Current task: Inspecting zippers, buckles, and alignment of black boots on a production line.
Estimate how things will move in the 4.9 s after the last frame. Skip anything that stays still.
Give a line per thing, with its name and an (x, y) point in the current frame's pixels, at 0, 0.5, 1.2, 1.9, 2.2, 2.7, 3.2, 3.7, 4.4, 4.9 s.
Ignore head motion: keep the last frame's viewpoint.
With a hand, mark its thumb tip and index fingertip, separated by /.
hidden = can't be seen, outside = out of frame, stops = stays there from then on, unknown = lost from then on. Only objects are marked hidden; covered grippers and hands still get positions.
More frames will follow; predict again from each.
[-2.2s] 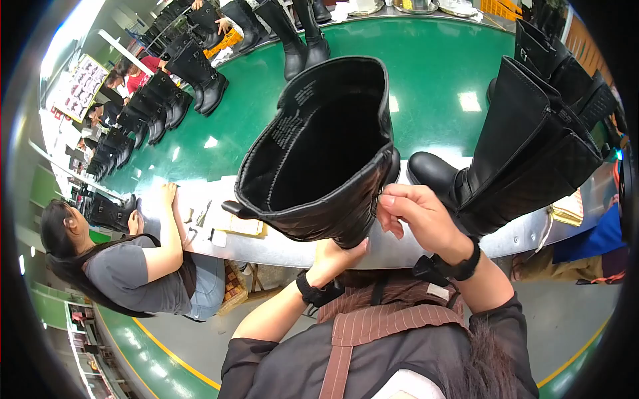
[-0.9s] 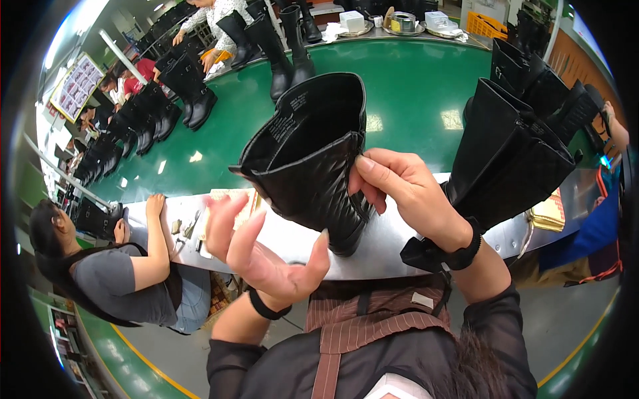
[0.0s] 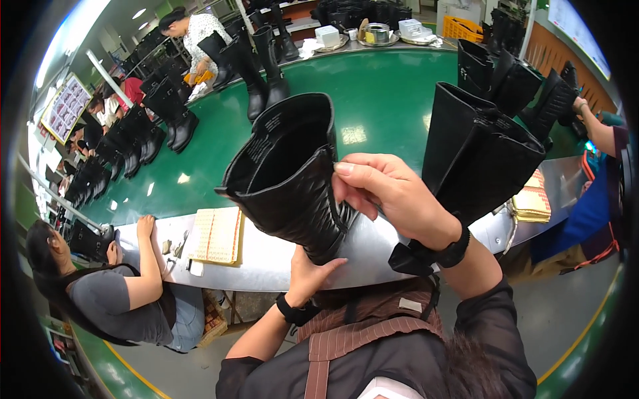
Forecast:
black quilted tall boot: (295, 185) (268, 194) (255, 195) stops
black quilted tall boot: (474, 160) (474, 160) (469, 197) (463, 163) (469, 158) (459, 167) (455, 169) (458, 166) (459, 188) (460, 194)
left hand: (344, 260)/(317, 231) (316, 254)/(302, 241) (417, 190)/(405, 161) (420, 183)/(408, 136) (429, 185)/(444, 133) (418, 187)/(451, 149) (417, 192)/(452, 150) (445, 177)/(440, 114) (461, 171)/(476, 114) (460, 168)/(474, 120)
right hand: (340, 165)/(341, 201) (528, 182)/(527, 113) (531, 258)/(527, 248) (521, 208)/(534, 176) (508, 195)/(520, 164) (476, 141)/(480, 139) (491, 149)/(480, 149) (478, 142)/(479, 142) (479, 168)/(480, 157) (480, 165)/(478, 154)

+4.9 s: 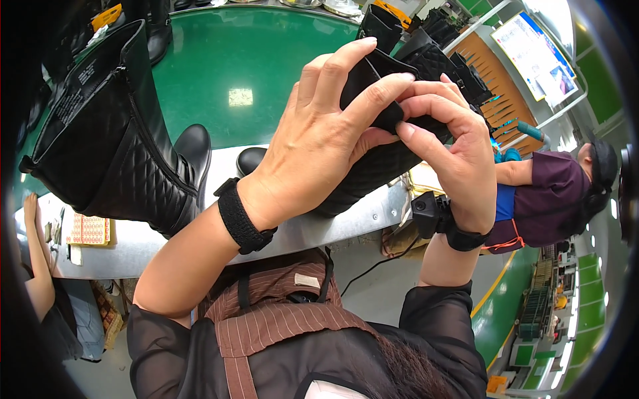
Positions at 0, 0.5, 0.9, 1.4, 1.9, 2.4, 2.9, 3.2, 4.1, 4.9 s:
black quilted tall boot: (115, 147) (115, 147) (115, 147) (115, 147) (115, 147) (115, 147) (115, 147) (115, 147) (115, 147) (138, 169)
black quilted tall boot: (374, 160) (379, 160) (375, 160) (379, 159) (376, 128) (365, 136) (366, 139) (371, 144) (359, 143) (331, 160)
left hand: (374, 131)/(410, 79) (374, 129)/(397, 80) (372, 122)/(394, 61) (377, 132)/(397, 58) (365, 146)/(346, 31) (293, 218)/(289, 209) (293, 205)/(294, 222) (300, 205)/(290, 227) (276, 256)/(275, 255) (181, 194)/(202, 184)
right hand: (403, 130)/(402, 118) (415, 117)/(398, 110) (397, 122)/(400, 114) (422, 124)/(403, 113) (471, 131)/(518, 91) (316, 214)/(322, 190) (311, 219)/(318, 197) (307, 221)/(312, 199) (304, 233)/(308, 200) (292, 196)/(278, 179)

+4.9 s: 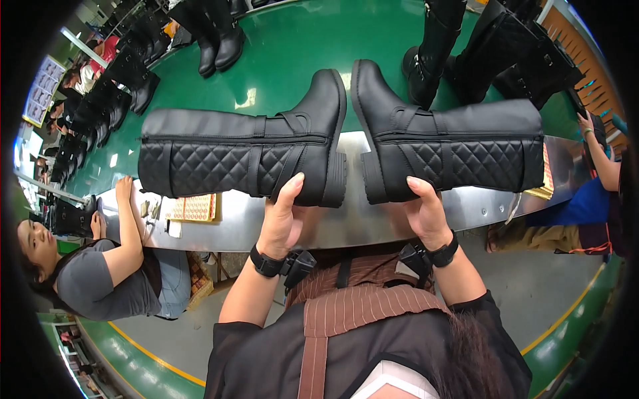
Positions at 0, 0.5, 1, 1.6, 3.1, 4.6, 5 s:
black quilted tall boot: (250, 155) (225, 160) (217, 130) (343, 73) (297, 58) (281, 59) (252, 84)
black quilted tall boot: (444, 148) (462, 143) (282, 139) (413, 83) (362, 51) (348, 53) (349, 63)
left hand: (295, 177)/(316, 167) (339, 183)/(333, 163) (301, 189)/(320, 177) (307, 128)/(338, 123) (278, 126)/(305, 115) (270, 143)/(299, 129) (254, 179)/(277, 155)
right hand: (406, 183)/(393, 165) (380, 183)/(375, 162) (378, 101)/(347, 110) (393, 118)/(366, 117) (404, 115)/(386, 110) (396, 125)/(373, 118) (407, 157)/(388, 140)

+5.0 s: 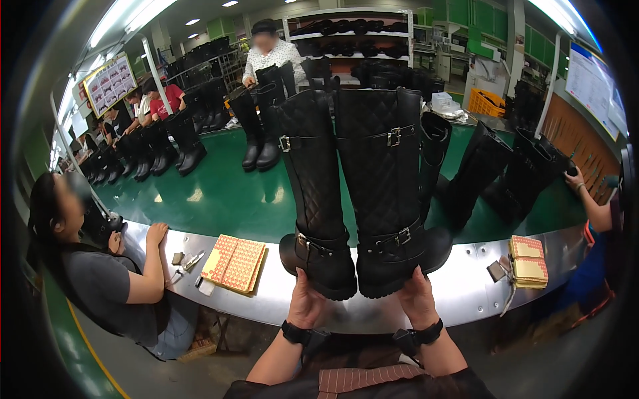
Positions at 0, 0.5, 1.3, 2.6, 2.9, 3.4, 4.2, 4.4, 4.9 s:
black quilted tall boot: (316, 198) (332, 201) (338, 192) (348, 194) (352, 189) (351, 193) (374, 226) (380, 231) (394, 244)
black quilted tall boot: (384, 195) (408, 199) (422, 194) (424, 201) (433, 196) (429, 207) (467, 308) stops
left hand: (298, 268)/(317, 255) (303, 262)/(319, 249) (314, 274)/(320, 256) (322, 274)/(321, 258) (324, 271)/(326, 256) (323, 270)/(337, 255) (335, 260)/(370, 275) (342, 262)/(373, 274) (342, 261)/(360, 260)
right hand: (417, 267)/(404, 254) (438, 263)/(423, 254) (441, 276)/(434, 263) (443, 276)/(431, 268) (447, 280)/(436, 270) (440, 281)/(431, 270) (545, 270)/(547, 270) (540, 272)/(540, 270) (536, 269)/(538, 268)

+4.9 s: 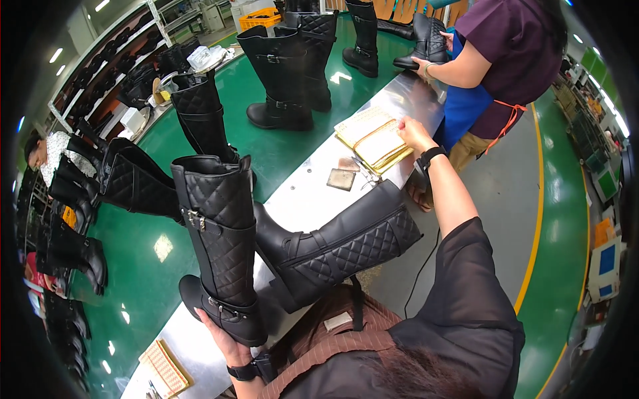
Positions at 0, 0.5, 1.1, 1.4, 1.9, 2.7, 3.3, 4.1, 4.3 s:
black quilted tall boot: (222, 249) (235, 258) (238, 256) (210, 264) (175, 273) (152, 298) (152, 289) (111, 393) (132, 380)
black quilted tall boot: (334, 247) (334, 247) (334, 247) (334, 247) (334, 247) (333, 248) (169, 325) (149, 344) (137, 361)
small round red sticker: hidden hidden (266, 191) (257, 201) (126, 189) (65, 242) (68, 215) hidden hidden
right hand: (398, 131)/(401, 128) (324, 132)/(324, 133) (270, 182)/(276, 176) (262, 188)/(269, 178) (397, 175)/(410, 161) (408, 213)/(410, 198) (162, 341)/(92, 320) (191, 290)/(156, 258) (256, 243)/(248, 231)

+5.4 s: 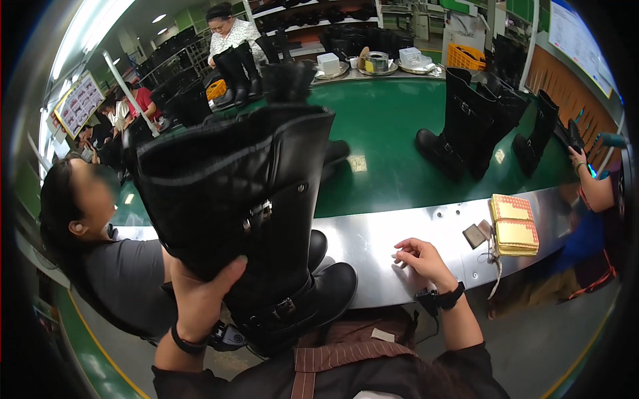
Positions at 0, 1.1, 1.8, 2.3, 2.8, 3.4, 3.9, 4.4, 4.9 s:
black quilted tall boot: (300, 244) (274, 84) (230, 128) stops
black quilted tall boot: (255, 229) (292, 86) (293, 76) stops
black tall boot with buckles: (461, 125) (461, 125) (461, 125) (461, 125) (461, 125) (438, 129) (430, 119) (329, 203) (277, 213)
black tall boot with buckles: (499, 118) (499, 118) (499, 118) (499, 118) (499, 118) (460, 146) (455, 147) (389, 232) (417, 216)
left hand: (241, 262)/(221, 228) (292, 89)/(280, 87) (293, 148)/(294, 149) (259, 249)/(263, 252) (258, 251)/(264, 254) (254, 256)/(263, 261) (277, 246)/(280, 241) (327, 276)/(329, 217) (288, 271)/(285, 225)
right hand: (398, 253)/(396, 248) (402, 219)/(402, 218) (388, 218)/(386, 216) (508, 198)/(510, 179) (497, 98)/(505, 76) (429, 116)/(442, 108) (438, 95)/(443, 83) (346, 305)/(333, 195) (454, 222)/(422, 170)

